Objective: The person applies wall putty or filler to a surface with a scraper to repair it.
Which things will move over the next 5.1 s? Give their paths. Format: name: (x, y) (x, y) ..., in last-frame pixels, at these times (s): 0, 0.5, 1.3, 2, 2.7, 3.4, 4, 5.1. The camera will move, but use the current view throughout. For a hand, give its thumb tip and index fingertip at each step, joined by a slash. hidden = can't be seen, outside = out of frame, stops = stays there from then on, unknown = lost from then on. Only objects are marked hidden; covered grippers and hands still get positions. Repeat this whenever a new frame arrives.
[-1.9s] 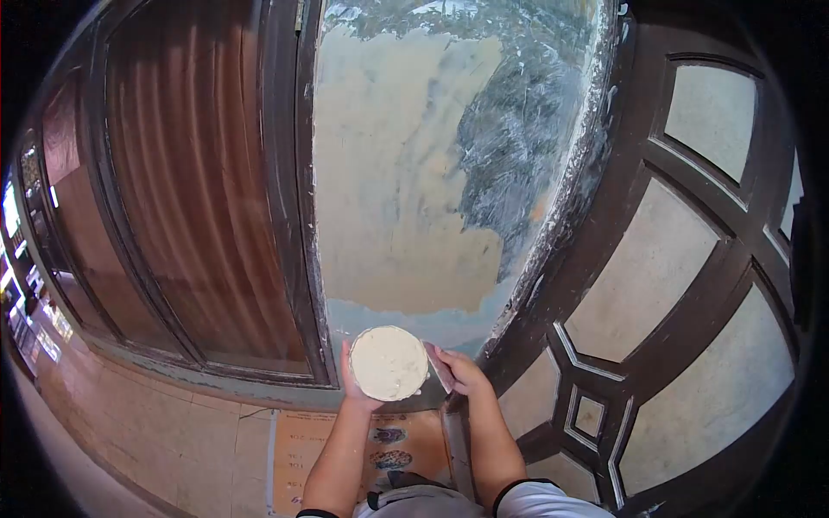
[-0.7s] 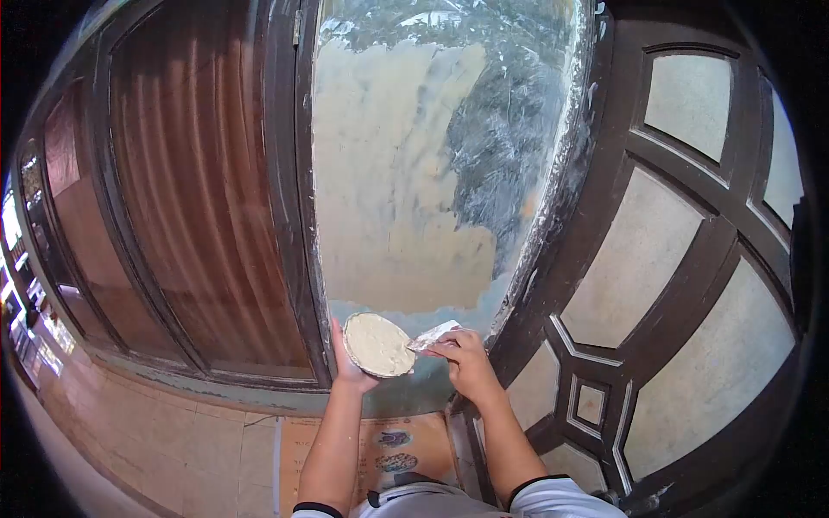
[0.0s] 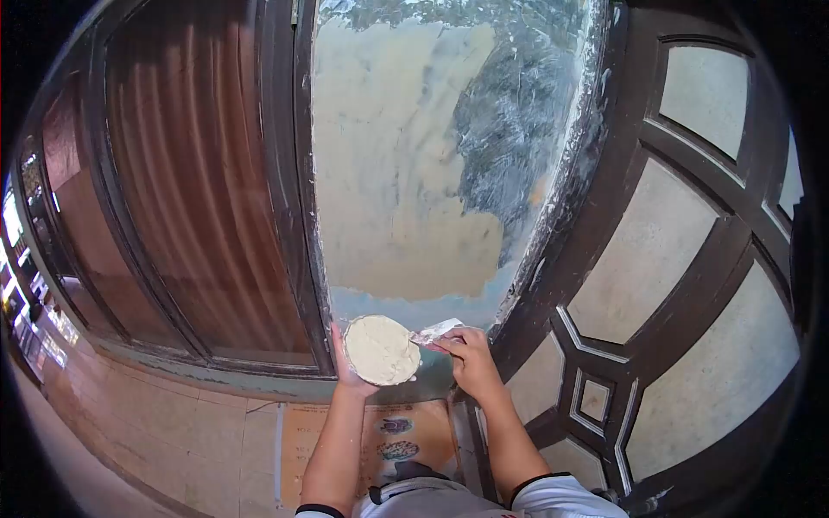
round tub of cream putty: (382, 351) (400, 362) (368, 364) (310, 342) (310, 335) (309, 336) (313, 340) (311, 344)
red plastic scraper: (438, 334) (437, 331) (440, 266) (403, 256) (411, 238) (409, 237) (415, 212) (401, 260)
left hand: (329, 324)/(388, 317) (349, 335)/(404, 329) (318, 365)/(357, 338) (261, 347)/(297, 312) (265, 335)/(306, 309) (264, 336)/(300, 308) (267, 339)/(305, 313) (265, 344)/(302, 315)
right hand: (456, 355)/(438, 341) (457, 349)/(440, 335) (449, 268)/(447, 265) (411, 255)/(408, 254) (418, 239)/(417, 238) (415, 240)/(414, 238) (421, 216)/(419, 211) (412, 258)/(409, 254)

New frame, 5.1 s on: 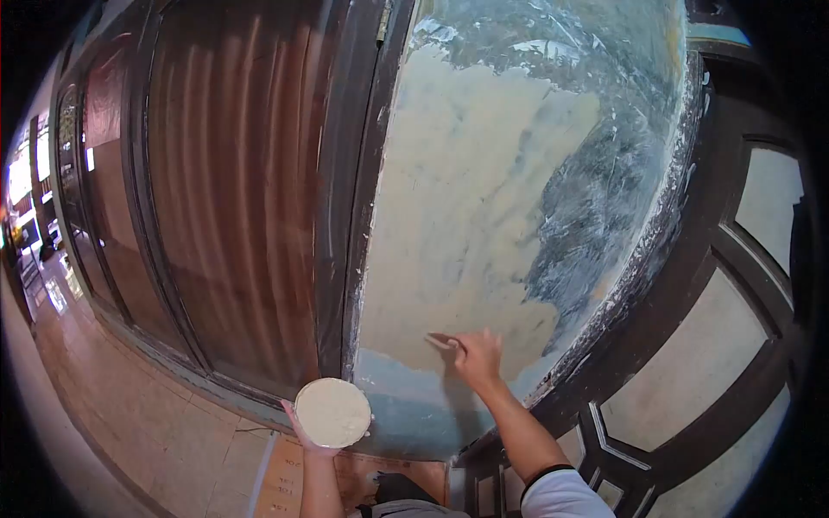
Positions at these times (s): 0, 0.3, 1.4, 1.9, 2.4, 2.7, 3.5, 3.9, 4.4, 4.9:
round tub of cream putty: (332, 413) (332, 413) (349, 374) (362, 371) (342, 374) (331, 375) (325, 377) (324, 377) (319, 379) (316, 385)
red plastic scraper: (448, 341) (480, 292) (427, 357) (433, 362) (470, 331) (465, 334) (475, 318) (476, 319) (475, 327) (464, 334)
left hand: (279, 402)/(327, 380) (279, 404)/(325, 381) (291, 352)/(347, 338) (307, 343)/(364, 336) (282, 359)/(345, 335) (271, 362)/(333, 337) (264, 364)/(325, 338) (267, 366)/(325, 341) (259, 370)/(312, 341) (257, 375)/(311, 348)
right hand: (461, 341)/(459, 335) (484, 304)/(481, 299) (449, 376)/(425, 366) (450, 382)/(432, 372) (487, 340)/(481, 334) (474, 339)/(472, 335) (481, 324)/(482, 321) (484, 321)/(486, 318) (485, 329)/(486, 327) (473, 337)/(475, 333)

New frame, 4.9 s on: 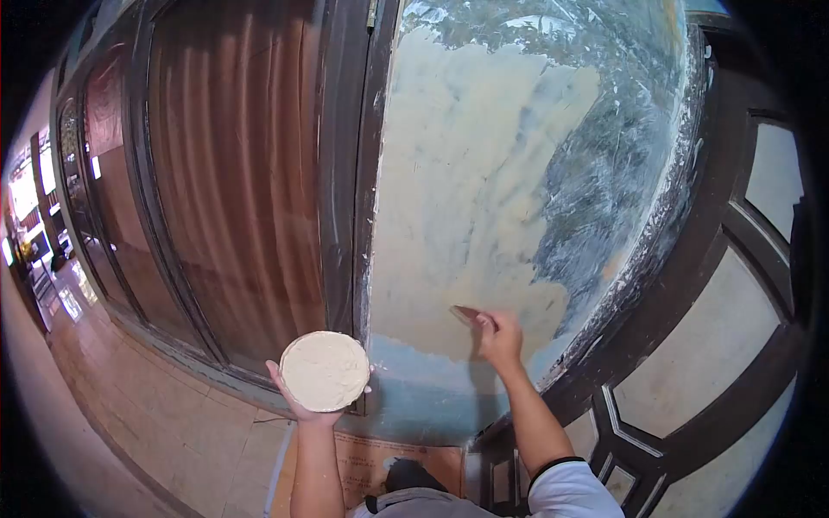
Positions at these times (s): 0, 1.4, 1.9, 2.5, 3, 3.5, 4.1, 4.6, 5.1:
round tub of cream putty: (324, 372) (328, 379) (327, 389) (394, 391) (425, 425) (458, 422) (495, 418) (488, 420) (482, 429)
red plastic scraper: (473, 316) (460, 330) (462, 343) (474, 379) (483, 415) (530, 418) (558, 411) (549, 403) (549, 405)
left hand: (265, 363)/(319, 335) (269, 372)/(321, 343) (265, 381)/(320, 350) (342, 370)/(403, 356) (374, 400)/(434, 386) (407, 400)/(469, 388) (451, 383)/(514, 384) (444, 382)/(505, 384) (437, 395)/(493, 391)
right hand: (482, 319)/(484, 315) (471, 329)/(475, 326) (468, 342)/(470, 338) (478, 352)/(468, 351) (491, 397)/(481, 397) (541, 427)/(537, 419) (560, 430)/(554, 422) (553, 424)/(546, 416) (554, 426)/(550, 418)

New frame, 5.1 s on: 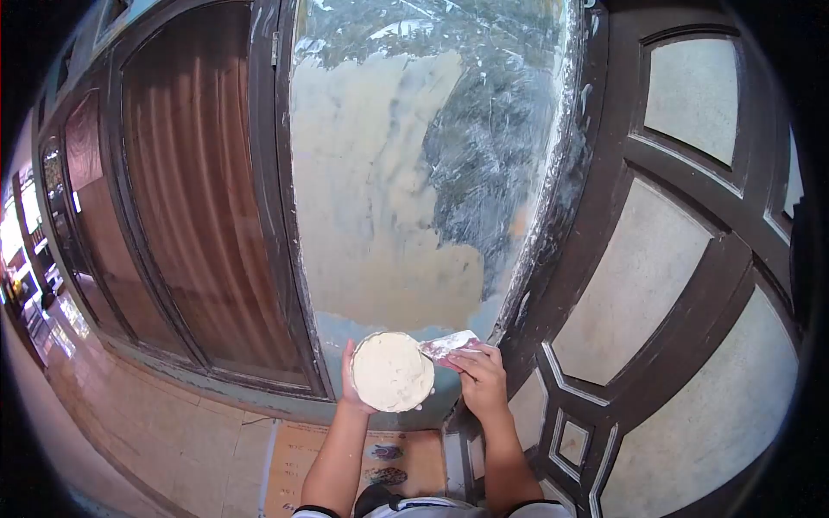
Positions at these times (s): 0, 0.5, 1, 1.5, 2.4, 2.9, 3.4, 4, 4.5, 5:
round tub of cream putty: (391, 372) (408, 390) (391, 392) (360, 358) (309, 294) (275, 295) (282, 299) (277, 297) (278, 313) (268, 317)
red plastic scraper: (449, 347) (452, 350) (492, 286) (476, 148) (443, 157) (447, 144) (447, 142) (450, 143) stops
left hand: (346, 341)/(395, 336) (360, 353)/(403, 350) (334, 364)/(378, 351) unknown
right hand: (461, 369)/(451, 358) (465, 372)/(456, 360) (513, 282)/(516, 275) (462, 154)/(489, 126) (427, 162)/(456, 137) (430, 147)/(461, 125) (433, 147)/(462, 124) (433, 147)/(464, 124) (434, 139)/(469, 122) (437, 132)/(473, 122)

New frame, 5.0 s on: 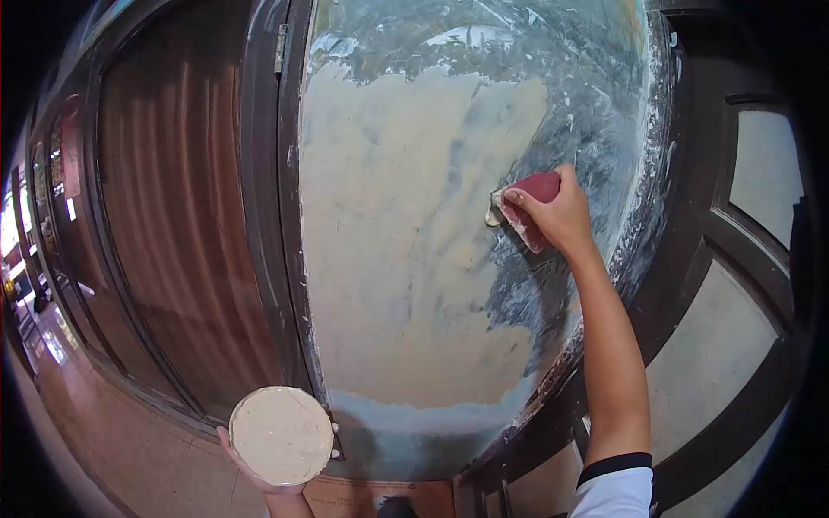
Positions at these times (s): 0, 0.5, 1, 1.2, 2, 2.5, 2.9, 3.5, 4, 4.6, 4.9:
round tub of cream putty: (281, 436) (298, 430) (287, 432) (280, 434) (272, 424) (303, 416) (324, 410) (321, 436) (314, 442) (309, 445) (304, 447)
red plastic scraper: (528, 203) (526, 209) (523, 216) (524, 216) (537, 219) (540, 212) (534, 209) (528, 202) (533, 184) stops
left hand: (217, 431)/(260, 393) (230, 427)/(280, 386) (225, 427)/(268, 391) (220, 426)/(265, 392) (212, 418)/(251, 385) (238, 407)/(293, 374) (259, 403)/(312, 367) (253, 445)/(293, 398) (247, 450)/(278, 403) (245, 453)/(276, 409) (239, 459)/(263, 413)
right hand: (510, 192)/(552, 179) (507, 197)/(548, 188) (504, 212)/(543, 192) (508, 200)/(548, 190) (521, 208)/(560, 195) (520, 198)/(559, 189) (510, 210)/(549, 187) (506, 198)/(545, 179) (510, 179)/(548, 164) (508, 176)/(547, 163) (513, 166)/(552, 156)

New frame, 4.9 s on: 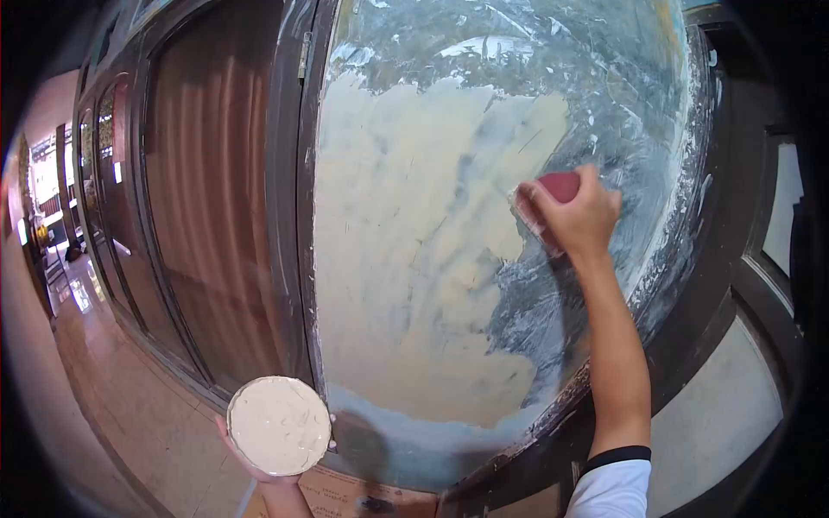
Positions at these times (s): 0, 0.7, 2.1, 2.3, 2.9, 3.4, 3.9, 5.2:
red plastic scraper: (547, 202) (553, 202) (553, 209) (522, 256) (533, 256) (533, 239) (550, 214) (525, 218)
left hand: (217, 422)/(248, 387) (217, 413)/(256, 381) (223, 416)/(266, 384) (222, 418)/(266, 389) (222, 422)/(266, 386) (219, 419)/(258, 392) (221, 416)/(261, 390) (222, 426)/(258, 398)
right hand: (525, 186)/(569, 180) (526, 198)/(570, 186) (533, 198)/(574, 196) (501, 259)/(540, 236) (520, 244)/(561, 232) (512, 238)/(551, 218) (532, 200)/(573, 195) (507, 224)/(542, 200)

